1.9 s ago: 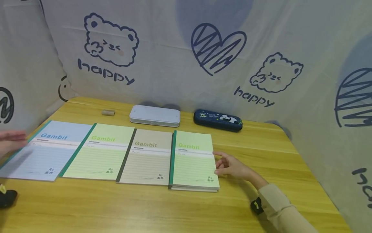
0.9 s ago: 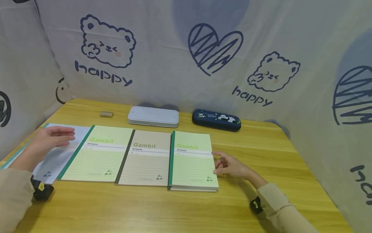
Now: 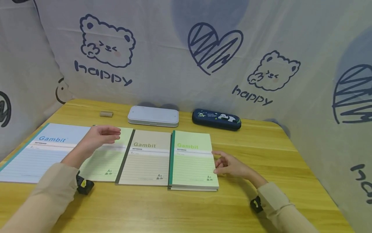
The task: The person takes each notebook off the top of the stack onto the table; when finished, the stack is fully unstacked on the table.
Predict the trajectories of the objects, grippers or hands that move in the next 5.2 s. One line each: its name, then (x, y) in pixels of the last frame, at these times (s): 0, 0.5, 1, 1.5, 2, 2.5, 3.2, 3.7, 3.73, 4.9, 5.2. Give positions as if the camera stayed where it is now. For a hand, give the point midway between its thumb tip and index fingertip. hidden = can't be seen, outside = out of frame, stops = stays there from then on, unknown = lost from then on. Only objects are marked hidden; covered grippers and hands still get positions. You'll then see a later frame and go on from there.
light green Gambit notebook: (193, 158) (193, 158) (193, 158) (193, 158) (193, 158) (193, 158) (193, 158) (193, 158) (193, 158) (181, 157) (176, 157)
left hand: (122, 132) (143, 135) (162, 137) (174, 142) (178, 145) (179, 149) (179, 153) (179, 153) (179, 153) (170, 153) (165, 153)

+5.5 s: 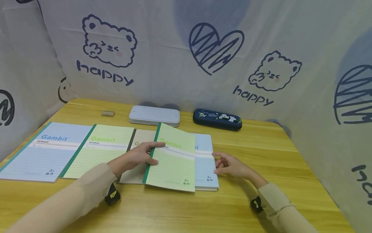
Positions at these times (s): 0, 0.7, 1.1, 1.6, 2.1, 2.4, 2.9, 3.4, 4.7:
light green Gambit notebook: (173, 157) (160, 156) (153, 165) (142, 175) (124, 187) (117, 191) (103, 197) (85, 198) (38, 211)
left hand: (161, 152) (150, 147) (143, 150) (131, 152) (121, 156) (118, 160) (109, 166) (93, 166) (52, 178)

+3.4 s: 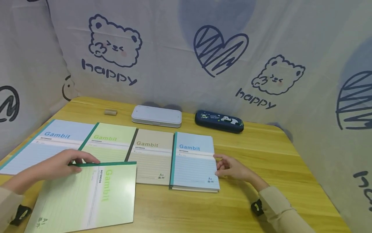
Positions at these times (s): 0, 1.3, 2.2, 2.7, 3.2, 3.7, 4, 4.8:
light green Gambit notebook: (88, 196) (40, 208) (35, 211) stops
left hand: (95, 164) (55, 175) (50, 180) (63, 166) (89, 157) (110, 155) (125, 153) (157, 150)

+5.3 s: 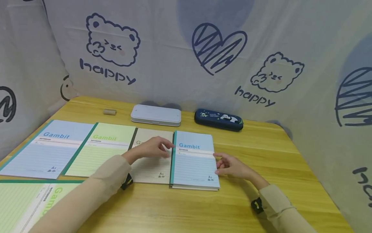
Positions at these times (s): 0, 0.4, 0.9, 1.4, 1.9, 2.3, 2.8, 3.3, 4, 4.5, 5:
light blue Gambit notebook: (195, 159) (195, 159) (195, 159) (195, 159) (194, 158) (194, 158) (189, 158) (182, 158) (179, 159) (175, 167) (166, 179)
left hand: (172, 150) (178, 152) (182, 153) (183, 156) (182, 155) (181, 155) (177, 155) (172, 152) (168, 150) (163, 154) (156, 157)

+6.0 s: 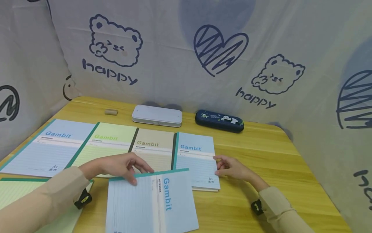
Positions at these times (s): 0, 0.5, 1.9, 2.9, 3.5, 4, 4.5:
light blue Gambit notebook: (152, 203) (141, 209) (123, 215) stops
left hand: (147, 176) (138, 180) (124, 182) (139, 166) (155, 156) (168, 152) (173, 152)

